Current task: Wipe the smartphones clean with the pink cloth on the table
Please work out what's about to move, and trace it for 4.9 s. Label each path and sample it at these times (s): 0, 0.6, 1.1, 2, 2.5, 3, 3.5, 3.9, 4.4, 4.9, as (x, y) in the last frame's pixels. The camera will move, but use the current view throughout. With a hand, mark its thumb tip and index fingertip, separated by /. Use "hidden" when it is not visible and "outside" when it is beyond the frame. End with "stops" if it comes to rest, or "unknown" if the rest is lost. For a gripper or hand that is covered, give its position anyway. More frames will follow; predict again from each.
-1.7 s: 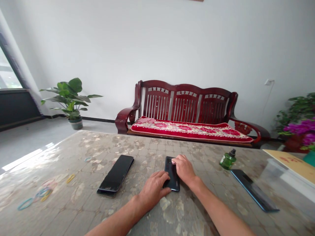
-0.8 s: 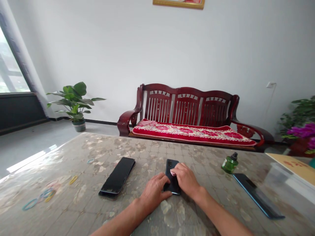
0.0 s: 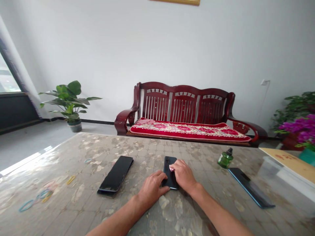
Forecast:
small pink cloth: (171, 168) (169, 169) (175, 169) (182, 163) (181, 166) (170, 175) (174, 168) (179, 166) (173, 169) (171, 172)
left hand: (166, 187)/(167, 182) (166, 187)/(167, 182) (159, 172)/(167, 167) (160, 175)/(168, 162) (161, 184)/(162, 165) (160, 183)/(160, 168) (162, 183)/(160, 170) stops
right hand: (175, 168)/(170, 171) (173, 169)/(168, 172) (178, 171)/(173, 169) (183, 164)/(180, 162) (185, 168)/(179, 166) (174, 175)/(168, 178) (178, 168)/(173, 170) (182, 166)/(176, 168) (177, 169)/(172, 171) (176, 172)/(170, 173)

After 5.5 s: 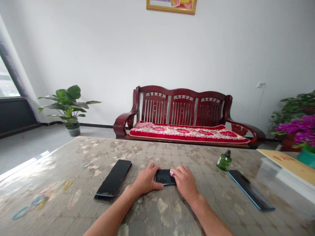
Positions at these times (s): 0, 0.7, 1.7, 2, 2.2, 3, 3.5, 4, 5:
right hand: (175, 173)/(171, 174) (176, 174)/(172, 175) (175, 174)/(172, 175) (175, 175)/(172, 174) (173, 175)/(172, 175) (180, 174)/(176, 177) (180, 174)/(176, 170) (175, 176)/(168, 172) (181, 180)/(172, 173)

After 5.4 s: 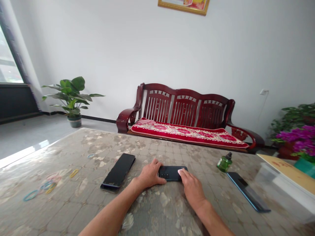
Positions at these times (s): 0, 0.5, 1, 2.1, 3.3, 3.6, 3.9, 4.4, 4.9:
small pink cloth: (180, 172) (174, 175) (175, 171) (178, 170) (182, 163) (175, 164) (182, 164) (172, 164) (173, 163)
left hand: (164, 183)/(162, 169) (163, 181)/(162, 168) (163, 181)/(162, 168) (162, 182)/(161, 168) (165, 170)/(165, 169) stops
right hand: (187, 179)/(178, 171) (182, 182)/(173, 174) (181, 178)/(174, 171) (184, 174)/(176, 169) (187, 168)/(180, 162) (178, 171)/(173, 163) (185, 169)/(180, 162) (177, 172)/(170, 164) (179, 171)/(172, 163)

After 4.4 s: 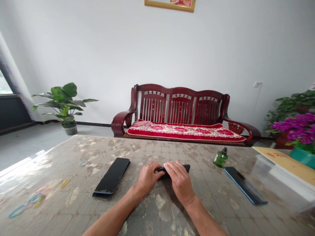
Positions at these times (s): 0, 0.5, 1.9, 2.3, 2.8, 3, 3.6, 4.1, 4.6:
dark teal smartphone: (168, 172) (168, 172) (176, 170) (167, 170) (167, 166) (168, 165) (172, 165) (167, 165) (164, 164)
small pink cloth: (166, 165) (168, 164) (187, 162) (182, 160) (177, 159) (180, 159) (181, 156) (175, 166) (174, 166)
left hand: (162, 171)/(162, 171) (161, 171)/(161, 171) (170, 171)/(171, 169) (176, 167)/(175, 168) (171, 166)/(171, 164) (169, 164)/(169, 163) (172, 160)/(172, 156) (168, 156)/(166, 155) (162, 155)/(158, 153)
right hand: (171, 172)/(164, 164) (173, 171)/(166, 164) (189, 166)/(186, 160) (186, 166)/(181, 158) (183, 166)/(177, 157) (185, 165)/(179, 156) (183, 160)/(181, 153) (176, 169)/(172, 162) (174, 168)/(170, 163)

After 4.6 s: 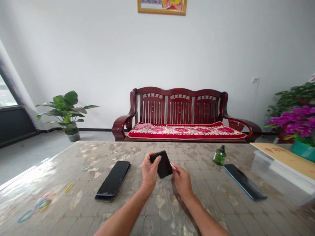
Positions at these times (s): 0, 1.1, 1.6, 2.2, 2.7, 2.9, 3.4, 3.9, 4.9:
dark teal smartphone: (162, 165) (164, 176) (167, 178) (169, 181) stops
small pink cloth: (173, 167) (176, 160) (171, 157) (161, 156) (168, 161) (168, 164) (168, 171) (168, 172) (170, 169)
left hand: (160, 156)/(157, 154) (155, 175)/(156, 166) (159, 197)/(164, 173) (166, 200)/(168, 181) (168, 200)/(169, 185) (168, 201)/(170, 185) (170, 199)/(170, 185) stops
right hand: (173, 168)/(169, 163) (177, 161)/(174, 157) (172, 158)/(169, 154) (164, 157)/(159, 154) (172, 161)/(168, 162) (171, 165)/(168, 166) (172, 173)/(168, 176) (172, 172)/(167, 174) (174, 169)/(169, 171)

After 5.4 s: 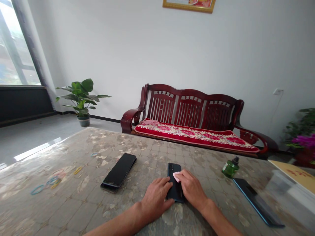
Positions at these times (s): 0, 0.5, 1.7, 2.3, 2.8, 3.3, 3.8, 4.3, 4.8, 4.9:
small pink cloth: (176, 176) (178, 175) (170, 169) (171, 172) (175, 171) (178, 168) (178, 182) (172, 178) (173, 181) (175, 174)
left hand: (173, 201)/(174, 187) (172, 200)/(174, 186) (173, 200)/(173, 192) (172, 199)/(173, 192) (171, 199)/(172, 193) stops
right hand: (182, 177)/(174, 177) (183, 178)/(176, 178) (174, 171)/(170, 174) (175, 175)/(170, 177) (180, 174)/(174, 176) (183, 171)/(176, 171) (184, 183)/(177, 185) (177, 179)/(172, 183) (178, 182)/(172, 185) (180, 175)/(173, 176)

